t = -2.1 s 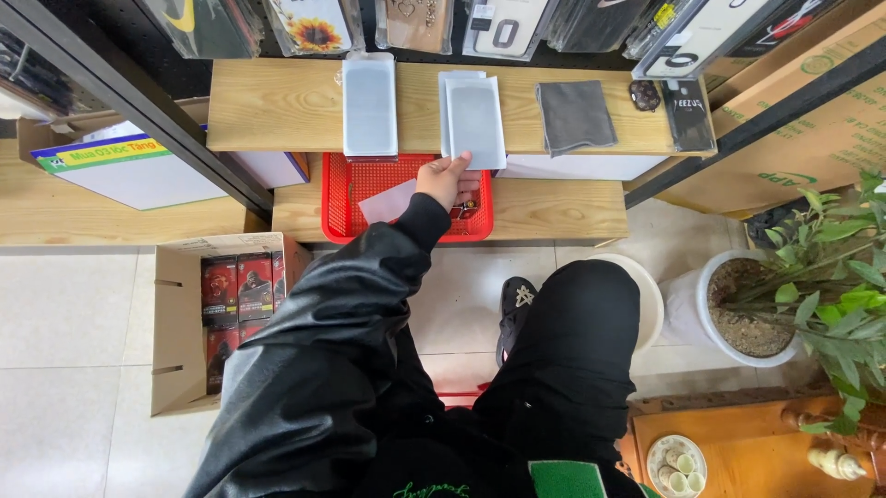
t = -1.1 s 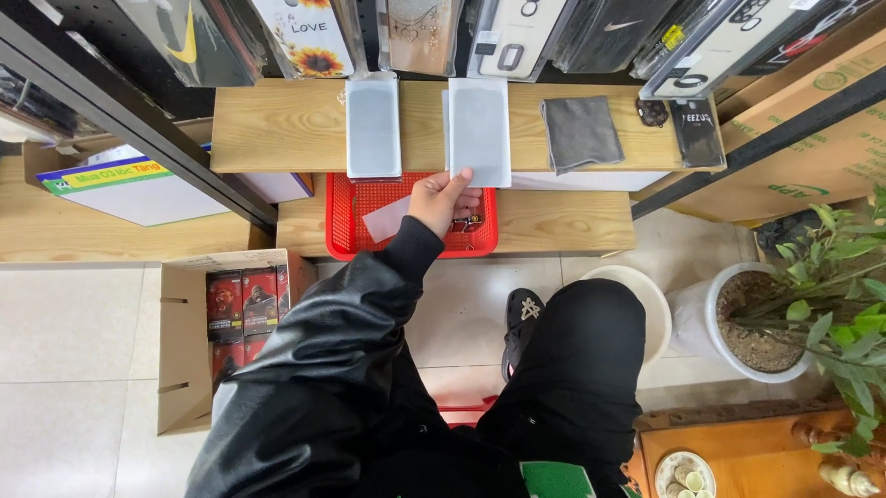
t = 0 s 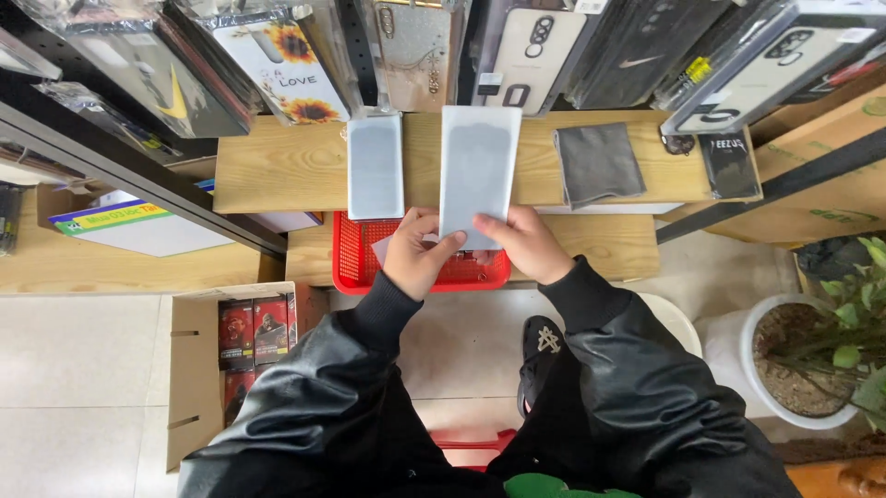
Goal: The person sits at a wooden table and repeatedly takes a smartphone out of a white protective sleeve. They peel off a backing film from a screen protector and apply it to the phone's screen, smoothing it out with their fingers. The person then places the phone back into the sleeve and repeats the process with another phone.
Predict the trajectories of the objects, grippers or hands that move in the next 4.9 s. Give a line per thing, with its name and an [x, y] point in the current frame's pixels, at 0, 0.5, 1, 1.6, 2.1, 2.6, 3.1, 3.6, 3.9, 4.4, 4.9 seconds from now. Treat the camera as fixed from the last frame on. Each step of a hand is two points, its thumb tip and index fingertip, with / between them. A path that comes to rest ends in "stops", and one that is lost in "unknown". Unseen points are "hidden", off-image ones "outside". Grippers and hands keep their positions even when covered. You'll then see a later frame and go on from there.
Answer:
white translucent sleeve: [478, 177] [440, 218] [448, 234] [457, 281] [490, 331] [493, 323] [487, 327] [467, 291] [438, 269] [440, 272] [444, 275]
black glass screen protector: hidden hidden [444, 177] [449, 203] [498, 251] [509, 242] [531, 239] [471, 278] [440, 257] [442, 263] [448, 268]
left hand: [460, 233]/[455, 223] [414, 177]/[476, 159] [435, 209]/[479, 205] [434, 236]/[493, 241] [482, 279]/[526, 284] [483, 277]/[539, 285] [473, 258]/[540, 285] [431, 231]/[500, 251] [398, 217]/[466, 219] [395, 218]/[458, 200] [405, 224]/[459, 196]
right hand: [469, 214]/[459, 223] [443, 253]/[441, 286] [449, 269]/[440, 255] [518, 245]/[490, 222] [521, 227]/[471, 211] [535, 204]/[493, 190] [581, 163]/[532, 172] [527, 203]/[519, 218] [540, 231]/[542, 232] [491, 218]/[494, 218] [493, 216]/[493, 218]

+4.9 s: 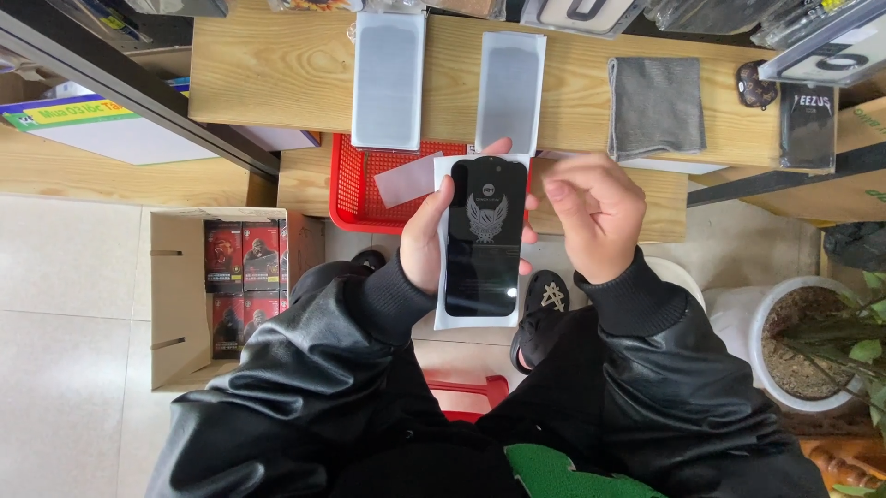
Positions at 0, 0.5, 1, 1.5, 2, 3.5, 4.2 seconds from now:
white translucent sleeve: [479, 245] [482, 249] [458, 231] [440, 217] [468, 249] [469, 254] [453, 230]
black glass screen protector: [485, 237] [489, 243] [464, 222] [447, 209] [479, 242] [485, 250] [458, 219]
left hand: [440, 178]/[509, 148] [454, 178]/[499, 165] [424, 159]/[480, 128] [396, 149]/[457, 114] [442, 169]/[511, 159] [456, 185]/[501, 173] [415, 156]/[482, 139]
right hand: [552, 179]/[549, 182] [518, 235]/[502, 158] [482, 311]/[446, 240] [464, 363]/[419, 303] [498, 286]/[460, 227] [507, 271]/[470, 198] [461, 341]/[416, 287]

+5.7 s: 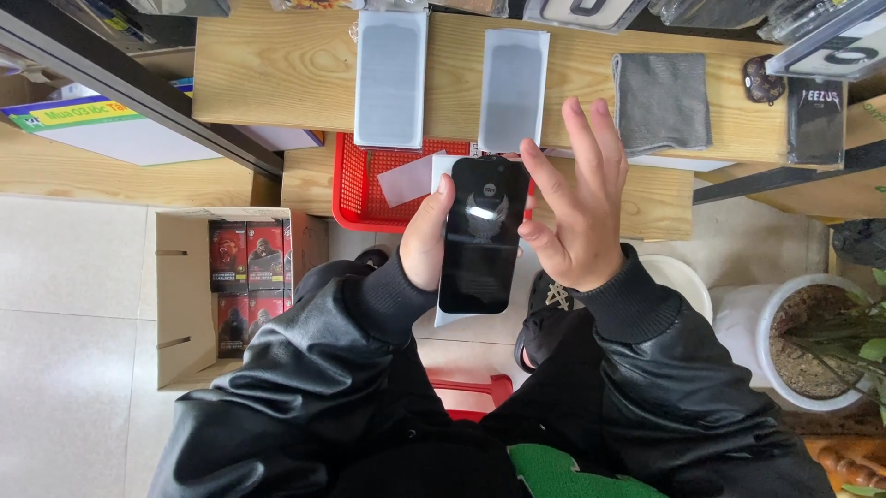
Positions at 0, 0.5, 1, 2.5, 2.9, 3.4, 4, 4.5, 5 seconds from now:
white translucent sleeve: [473, 242] [472, 239] [445, 217] [430, 197] [421, 195] [430, 198] [436, 213] [466, 238] [489, 224]
black glass screen protector: [483, 235] [490, 239] [455, 207] [436, 185] [419, 185] [430, 187] [457, 195] [494, 238] [507, 248]
left hand: [445, 177]/[517, 176] [458, 170]/[509, 180] [415, 142]/[485, 151] [367, 136]/[404, 92] [348, 134]/[398, 94] [361, 135]/[409, 104] [422, 152]/[442, 113] [492, 222]/[507, 150] [534, 271]/[519, 157]
right hand: [533, 231]/[525, 144] [528, 259]/[530, 148] [510, 309]/[485, 205] [493, 333]/[448, 268] [518, 320]/[478, 245] [511, 329]/[473, 254] [503, 338]/[454, 272] [536, 291]/[485, 231] [544, 249]/[530, 166]

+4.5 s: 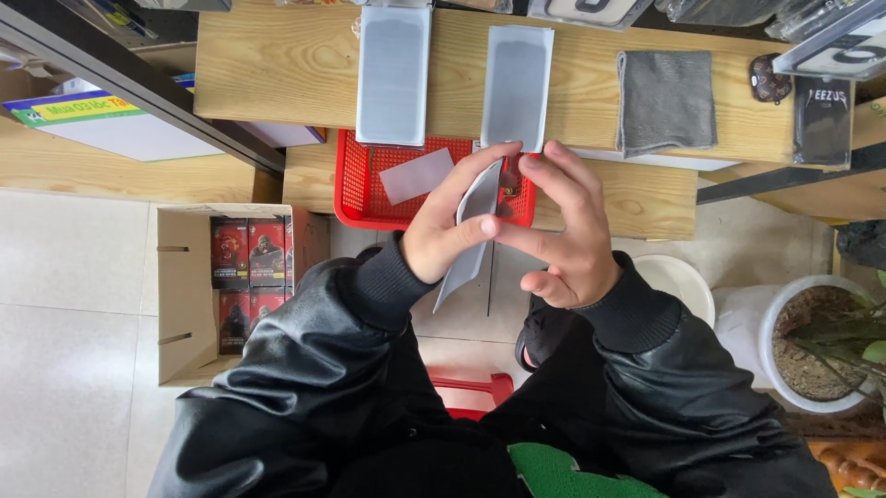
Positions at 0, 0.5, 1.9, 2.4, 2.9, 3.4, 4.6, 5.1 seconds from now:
white translucent sleeve: [468, 235] [492, 221] [468, 208] [469, 211] [464, 235] [453, 217] [469, 233] [478, 208]
black glass screen protector: [496, 235] [510, 245] [570, 203] [570, 201] [575, 198] [574, 194] [571, 202] [576, 202]
left hand: [495, 218]/[510, 146] [536, 268]/[522, 154] [504, 215]/[490, 130] [506, 209]/[488, 140] [514, 222]/[497, 173] [483, 186]/[479, 182] [493, 190]/[510, 189] [479, 181]/[476, 181]
right hand: [538, 288]/[487, 227] [547, 246]/[533, 162] [637, 167]/[548, 131] [634, 164]/[543, 146] [639, 161]/[541, 157] [635, 145]/[545, 148] [632, 173]/[558, 131] [640, 161]/[564, 120]

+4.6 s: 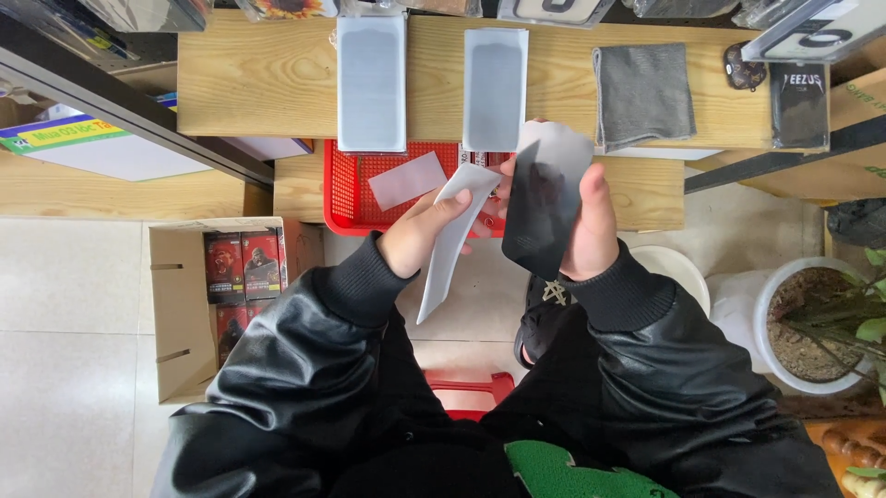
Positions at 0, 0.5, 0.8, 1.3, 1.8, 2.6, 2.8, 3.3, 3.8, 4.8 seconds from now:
white translucent sleeve: [451, 235] [458, 210] [461, 212] [465, 203] [473, 209] [472, 221] [469, 229] [463, 214] [446, 209] [482, 239]
black glass screen protector: [547, 199] [552, 199] [562, 190] [582, 168] [549, 175] hidden hidden hidden hidden hidden
left hand: [470, 192]/[491, 190] [457, 183]/[455, 184] [463, 184]/[445, 202] [468, 199]/[468, 196] [475, 203]/[479, 201] [479, 199]/[468, 194] [487, 194]/[474, 191] [455, 165]/[453, 169] [405, 141]/[423, 156] [505, 223]/[484, 205]
right hand: [602, 167]/[530, 130] [609, 155]/[536, 119] [604, 182]/[610, 98] [649, 158]/[645, 122] [608, 147]/[618, 126] [489, 208]/[494, 159] [490, 207]/[490, 175] [466, 237]/[467, 203] [440, 273]/[453, 291] [515, 186]/[520, 208]

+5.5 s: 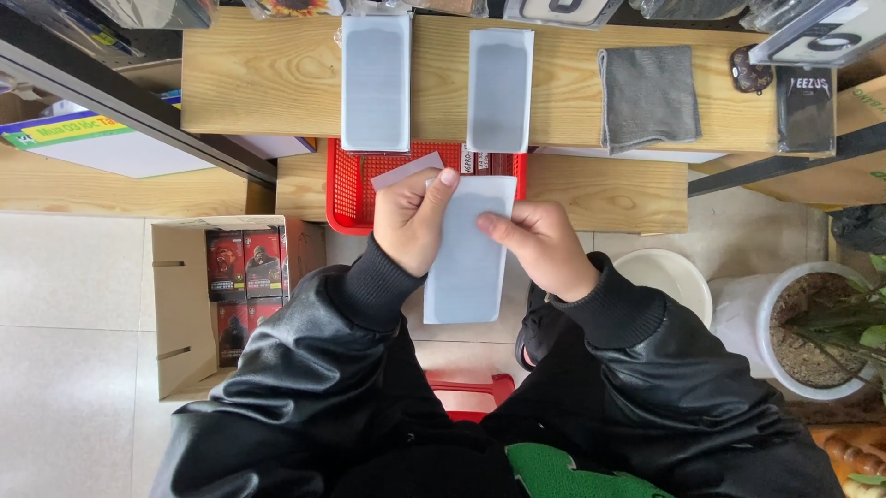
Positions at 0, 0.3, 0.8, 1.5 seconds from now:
white translucent sleeve: [468, 249] [435, 211] [470, 148] [371, 82]
left hand: [446, 171]/[460, 202] [380, 138]/[405, 162] [461, 168]/[456, 160] [345, 97]/[329, 62]
right hand: [477, 212]/[487, 244] [449, 257]/[450, 284] [482, 201]/[477, 231] [467, 238]/[464, 234]

